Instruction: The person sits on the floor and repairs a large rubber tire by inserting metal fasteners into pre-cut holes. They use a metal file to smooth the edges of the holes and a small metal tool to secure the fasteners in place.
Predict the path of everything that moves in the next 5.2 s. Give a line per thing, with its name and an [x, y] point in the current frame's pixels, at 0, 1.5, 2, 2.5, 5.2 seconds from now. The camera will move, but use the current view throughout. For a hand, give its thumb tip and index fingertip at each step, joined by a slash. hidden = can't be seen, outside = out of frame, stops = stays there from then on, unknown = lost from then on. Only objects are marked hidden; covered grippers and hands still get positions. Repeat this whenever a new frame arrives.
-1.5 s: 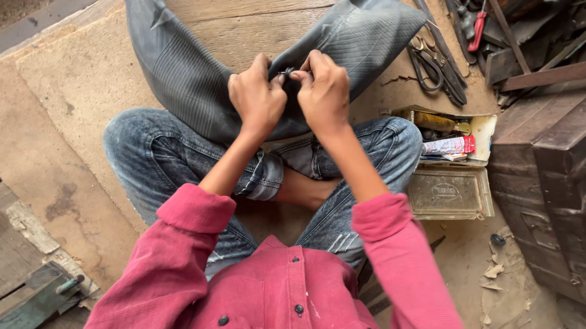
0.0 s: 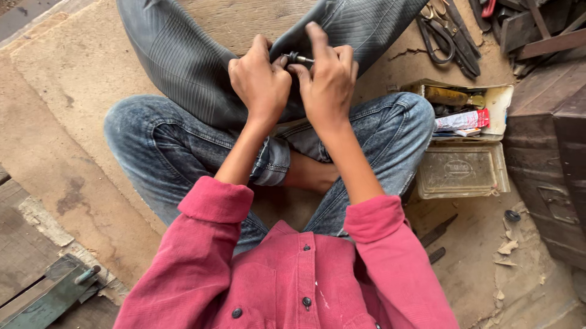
large grey rubber inner tube: [215, 82] [215, 88] [217, 90] [277, 102] outside
metal valve stem with small key tool: [297, 58] [285, 63] [283, 69] [301, 77] hidden
left hand: [283, 56]/[274, 54] [280, 70]/[274, 62] [280, 78]/[276, 71] [275, 84]/[275, 72] unknown
right hand: [294, 67]/[311, 30] [290, 63]/[298, 83] [289, 67]/[291, 96] [300, 80]/[308, 78] outside/[545, 322]

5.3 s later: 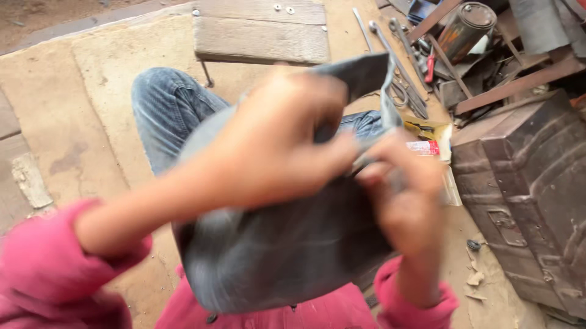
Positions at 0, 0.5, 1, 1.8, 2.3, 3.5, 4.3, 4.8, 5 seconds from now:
large grey rubber inner tube: [293, 233] [263, 110] [252, 154] [280, 201] [279, 207] [288, 205] [286, 202] [285, 205] [288, 200]
metal valve stem with small key tool: hidden [292, 184] [285, 142] [296, 188] [296, 185] [296, 180] stops
left hand: [347, 141]/[317, 132] [253, 113]/[244, 99] [263, 197]/[275, 209] [275, 184]/[277, 176] [279, 185]/[277, 179] [284, 186]/[283, 182] [278, 183]/[277, 176] stops
right hand: [359, 162]/[369, 161] [288, 190]/[299, 180] [282, 149]/[290, 147] [293, 193]/[296, 181] [300, 186]/[306, 186] [295, 188]/[303, 177] [295, 188]/[315, 182] [292, 185]/[309, 178] [297, 187]/[316, 177]

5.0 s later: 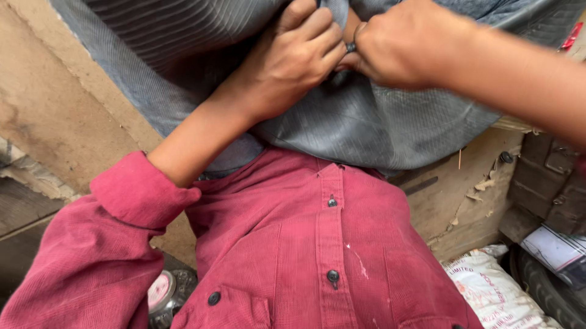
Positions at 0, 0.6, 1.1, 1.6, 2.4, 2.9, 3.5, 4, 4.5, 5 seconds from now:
large grey rubber inner tube: [339, 110] [326, 117] [326, 118] [321, 125] [334, 112] [341, 69] [341, 69] [341, 69] [341, 69] [329, 90]
metal valve stem with small key tool: [351, 48] hidden hidden hidden [367, 91] [360, 123] [362, 144] [357, 150] [361, 136] [355, 75]
left hand: [330, 61]/[322, 52] [327, 74]/[330, 61] [325, 71]/[327, 61] [324, 67]/[326, 60] [324, 71]/[323, 55] [346, 136]/[341, 120] [352, 166]/[352, 125] [351, 146]/[337, 135] [354, 132]/[343, 118] [312, 54]/[322, 30]
right hand: [349, 68]/[388, 55] [343, 82]/[373, 81] [349, 83]/[370, 86] [326, 77]/[342, 87] [377, 101]/[384, 99] [360, 155]/[383, 109] [382, 159]/[374, 147] [363, 171]/[355, 159] [376, 150]/[364, 159] [366, 91]/[357, 82]

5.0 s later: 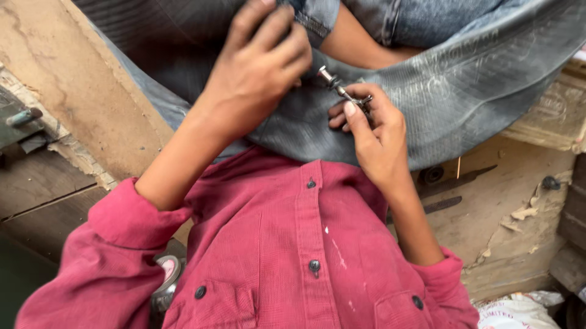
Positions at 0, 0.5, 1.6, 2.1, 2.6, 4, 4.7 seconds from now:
large grey rubber inner tube: [307, 105] [305, 116] [302, 120] [303, 117] [309, 103] [275, 106] [284, 105]
metal valve stem with small key tool: [339, 89] [335, 93] [324, 69] [315, 62] [314, 64] hidden [316, 131]
left hand: [290, 72]/[298, 50] [291, 74]/[296, 61] [289, 77]/[295, 59] [295, 86]/[292, 63] [300, 93]/[293, 68] [293, 158]/[295, 146] [279, 152]/[285, 149]
right hand: [349, 104]/[343, 96] [337, 106]/[344, 100] [329, 72]/[328, 63] [321, 79]/[320, 60] [287, 115]/[318, 52] [312, 165]/[311, 148] [335, 150]/[303, 131]

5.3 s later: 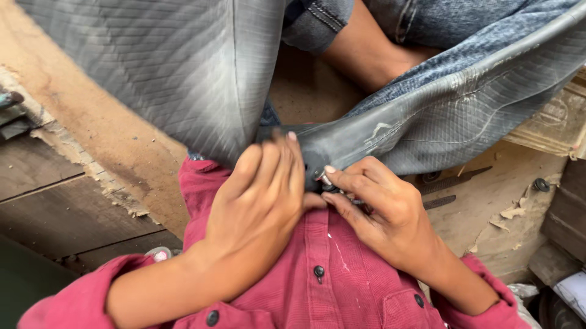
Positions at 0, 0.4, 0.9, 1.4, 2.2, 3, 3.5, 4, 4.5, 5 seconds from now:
large grey rubber inner tube: [307, 142] [305, 146] [289, 138] [274, 124] [307, 136] [317, 136] [317, 137] [319, 140] [312, 136] [304, 141]
metal valve stem with small key tool: [328, 182] [357, 186] [307, 170] [316, 170] [326, 167] [334, 162] [331, 160] [331, 165] [324, 167] [322, 165]
left hand: [309, 188]/[281, 133] [285, 159]/[288, 152] [286, 163]/[291, 158] [294, 161]/[292, 159] [309, 160]/[298, 165] [306, 164]/[303, 157] [301, 166]/[298, 159] [309, 191]/[300, 165] [290, 165]/[295, 158] [293, 179]/[296, 169]
right hand: [332, 198]/[328, 171] [351, 195]/[358, 171] [315, 180]/[318, 173] [314, 178]/[320, 175] [348, 183]/[334, 173] [335, 168]/[346, 171] [339, 168]/[351, 169] [335, 175]/[352, 164] [325, 180]/[333, 161] [326, 167]/[329, 163]

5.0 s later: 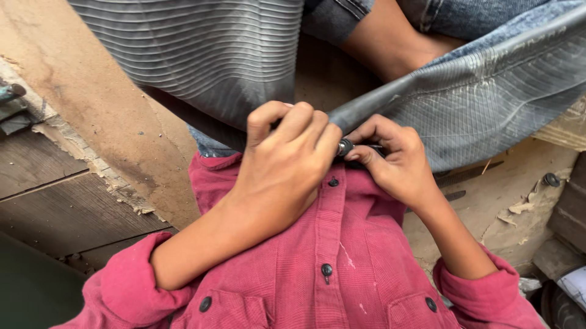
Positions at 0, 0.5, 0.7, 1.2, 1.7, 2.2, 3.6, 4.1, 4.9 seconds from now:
large grey rubber inner tube: [334, 114] [330, 109] [333, 103] [329, 98] [326, 98] [328, 91] [330, 81] [334, 81] [312, 118]
metal valve stem with small key tool: [346, 147] [332, 132] [332, 132] [331, 124] [323, 124] [329, 116] [332, 97] [333, 105] [321, 86]
left hand: [324, 154]/[327, 143] [312, 123]/[308, 123] [308, 118]/[310, 117] [299, 117]/[309, 110] [310, 128]/[309, 108] [306, 111]/[312, 108] [316, 100]/[311, 97] [302, 96]/[315, 87] [295, 77]/[321, 46]
right hand: [350, 149]/[352, 145] [342, 136]/[336, 138] [343, 133]/[335, 135] [344, 131]/[340, 133] [336, 121]/[334, 122] [330, 123]/[339, 116] [331, 99]/[344, 100] [326, 118]/[340, 104] [326, 92]/[334, 100]

